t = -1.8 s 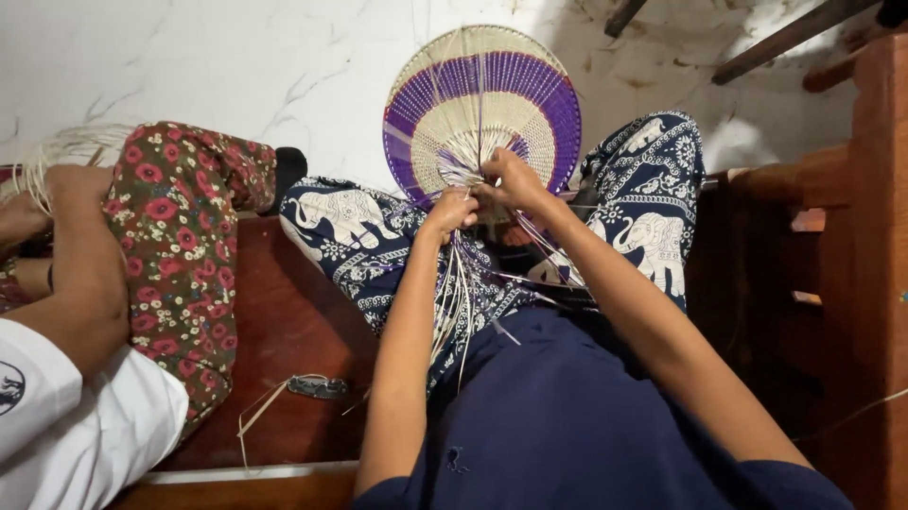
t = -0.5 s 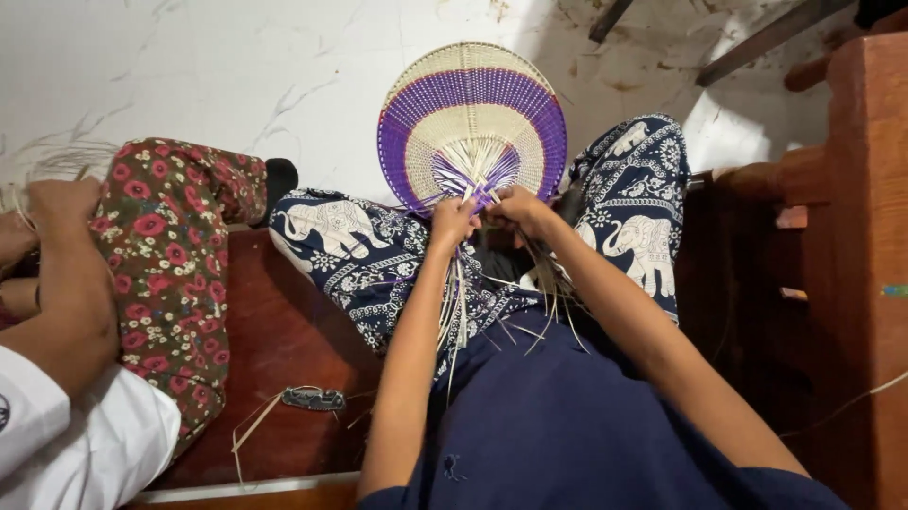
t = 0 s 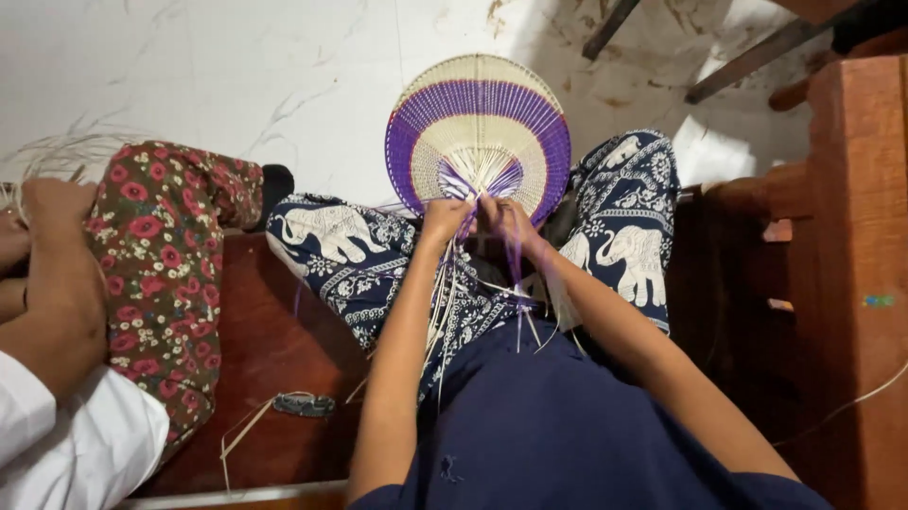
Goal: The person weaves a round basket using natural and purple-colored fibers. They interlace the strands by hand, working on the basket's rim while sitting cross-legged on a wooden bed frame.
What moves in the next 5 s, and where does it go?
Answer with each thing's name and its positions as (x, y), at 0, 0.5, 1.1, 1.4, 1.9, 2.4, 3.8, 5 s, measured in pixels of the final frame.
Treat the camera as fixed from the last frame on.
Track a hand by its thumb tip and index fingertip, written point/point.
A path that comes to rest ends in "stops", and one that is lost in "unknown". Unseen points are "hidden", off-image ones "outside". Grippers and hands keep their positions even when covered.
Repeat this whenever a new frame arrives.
left hand: (478, 209)/(479, 211) (478, 202)/(481, 207) (485, 345)/(480, 344) (446, 183)/(447, 184) (470, 204)/(468, 216) (461, 210)/(460, 217) (518, 244)/(510, 252) (400, 301)/(390, 308)
right hand: (473, 197)/(475, 222) (475, 215)/(485, 218) (473, 189)/(472, 209) (486, 195)/(492, 202) (474, 187)/(484, 207) (464, 206)/(480, 212) (473, 198)/(486, 218) (483, 216)/(485, 217)

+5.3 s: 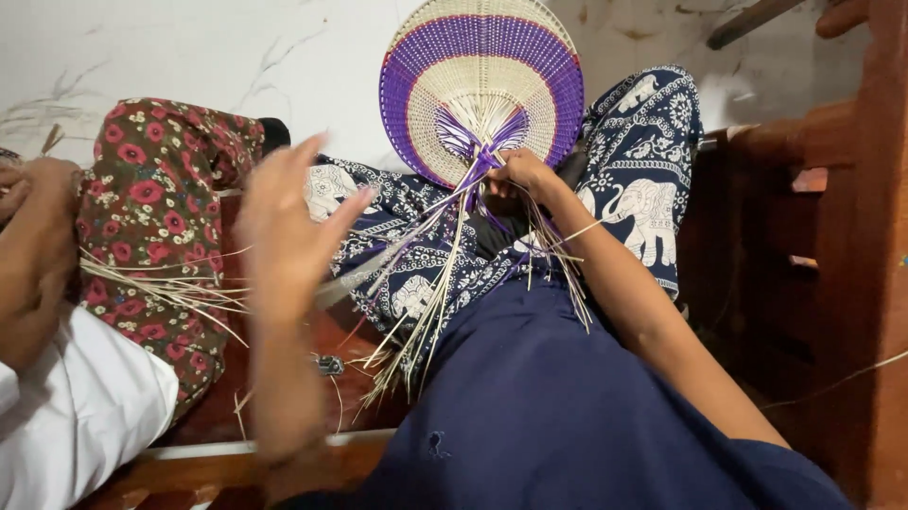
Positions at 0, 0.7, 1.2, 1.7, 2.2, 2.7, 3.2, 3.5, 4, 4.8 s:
left hand: (372, 189)/(321, 143) (492, 180)/(450, 176) (470, 165)/(467, 163) (486, 189)/(477, 203) (484, 171)/(477, 176) (485, 170)/(488, 180) (493, 173)/(488, 184) stops
right hand: (488, 175)/(491, 175) (485, 161)/(486, 160) (485, 164)/(491, 165) (484, 158)/(495, 169) (486, 163)/(499, 169) (493, 163)/(503, 173) (501, 174)/(506, 180) (494, 181)/(503, 179) (501, 171)/(507, 174) (508, 195)/(517, 194)

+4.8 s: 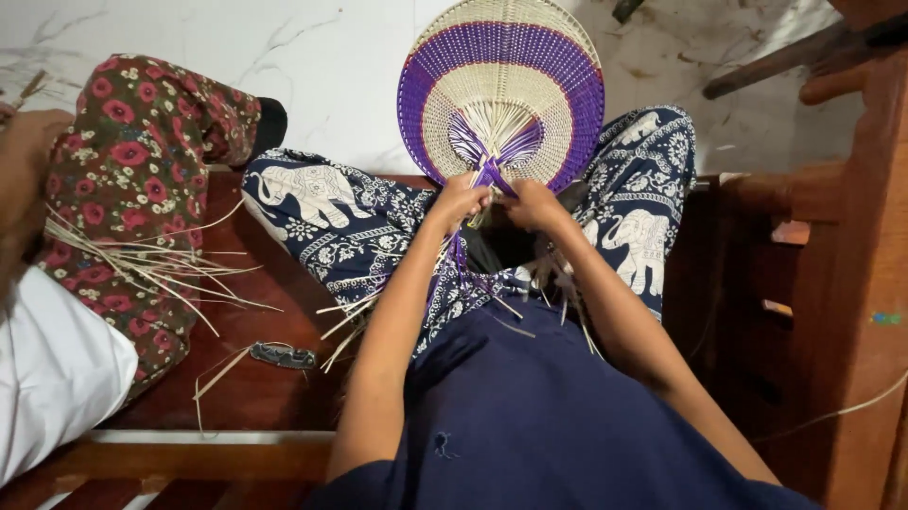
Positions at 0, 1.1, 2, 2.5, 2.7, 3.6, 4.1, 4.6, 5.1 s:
left hand: (489, 190)/(488, 194) (485, 176)/(482, 187) (486, 167)/(492, 184) (497, 171)/(491, 187) (493, 173)/(482, 189) (501, 168)/(490, 190) (502, 167)/(488, 188) (487, 174)/(499, 181) (489, 181)/(494, 186)
right hand: (501, 206)/(510, 206) (508, 202)/(513, 203) (504, 187)/(501, 183) (506, 194)/(507, 189) (508, 170)/(511, 174) (693, 211)/(683, 218) (506, 166)/(518, 155) (512, 172)/(519, 170) (513, 194)/(513, 204)

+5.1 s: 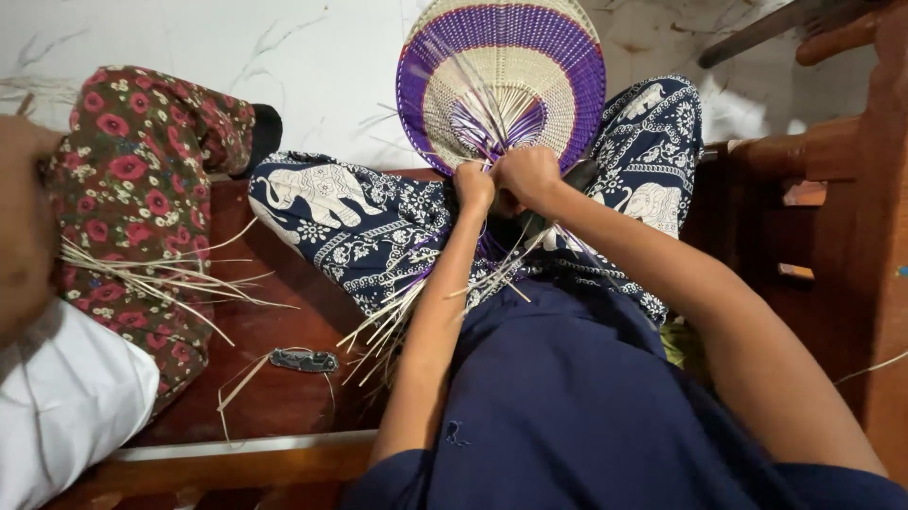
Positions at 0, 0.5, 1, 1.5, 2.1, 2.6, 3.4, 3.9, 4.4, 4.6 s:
left hand: (486, 166)/(492, 171) (508, 162)/(503, 172) (490, 172)/(493, 173) (506, 173)/(501, 174) (491, 162)/(492, 170) (488, 167)/(489, 183) (485, 176)/(483, 179) (456, 221)/(445, 225) (460, 180)/(453, 135) (515, 173)/(526, 159)
right hand: (513, 177)/(513, 188) (479, 202)/(471, 205) (491, 146)/(512, 139) (521, 177)/(515, 176) (505, 183)/(505, 183) (488, 183)/(499, 166) (481, 180)/(499, 165) (484, 158)/(488, 171) (479, 154)/(497, 177) (490, 160)/(495, 162)

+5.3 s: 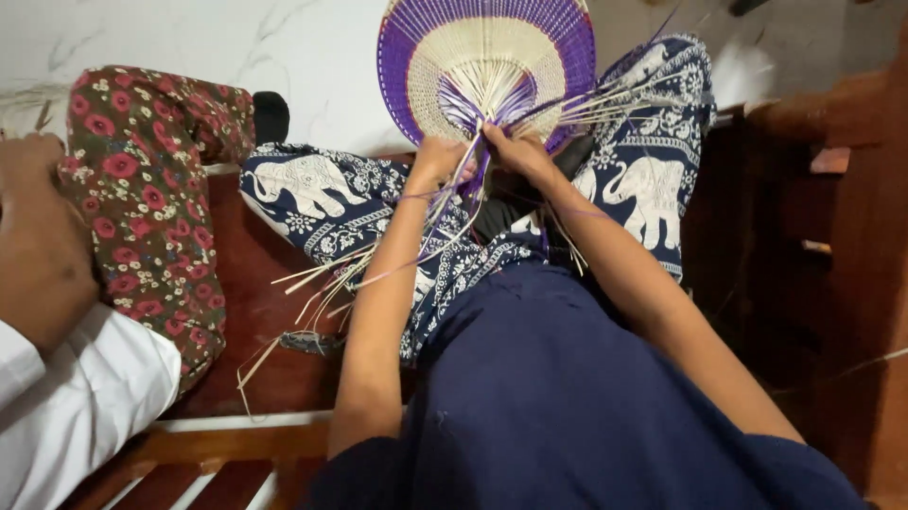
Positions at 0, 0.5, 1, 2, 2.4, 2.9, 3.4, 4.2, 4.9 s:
left hand: (482, 150)/(477, 161) (480, 145)/(470, 159) (471, 158)/(462, 163) (480, 165)/(472, 169) (487, 147)/(481, 153) (489, 166)/(487, 172) (492, 159)/(490, 160) (480, 180)/(483, 151) (477, 185)/(475, 152)
right hand: (470, 125)/(501, 147) (478, 146)/(496, 150) (479, 155)/(489, 154) (503, 165)/(487, 151) (500, 165)/(487, 151) (499, 160)/(493, 154) (494, 157)/(491, 154) (511, 171)/(505, 147) (503, 174)/(495, 148)

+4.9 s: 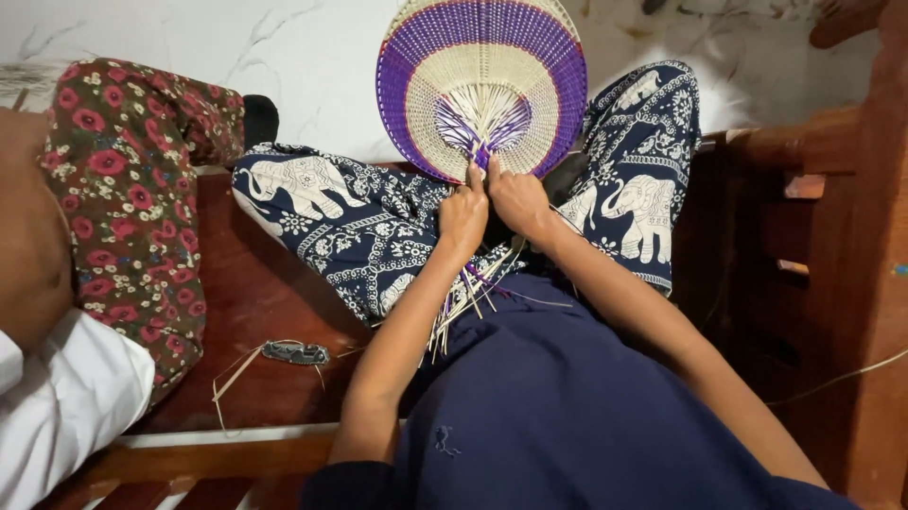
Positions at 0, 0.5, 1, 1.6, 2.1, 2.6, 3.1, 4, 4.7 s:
round purple and natural woven fan with loose strands: (481, 85) (483, 83) (501, 83) (493, 78) (482, 76) (493, 77) stops
left hand: (474, 196)/(474, 163) (481, 193)/(480, 154) (494, 177)/(486, 181) (493, 171)/(488, 183) (484, 163)/(485, 176) (484, 169)/(485, 177) (486, 171)/(486, 171) (490, 163)/(488, 183) (482, 156)/(479, 170)
right hand: (500, 187)/(492, 160) (501, 186)/(492, 158) (510, 187)/(504, 160) (540, 197)/(548, 161) (493, 190)/(500, 182) (482, 158)/(480, 162) (494, 153)/(490, 144) (502, 172)/(509, 166) (496, 171)/(491, 152)

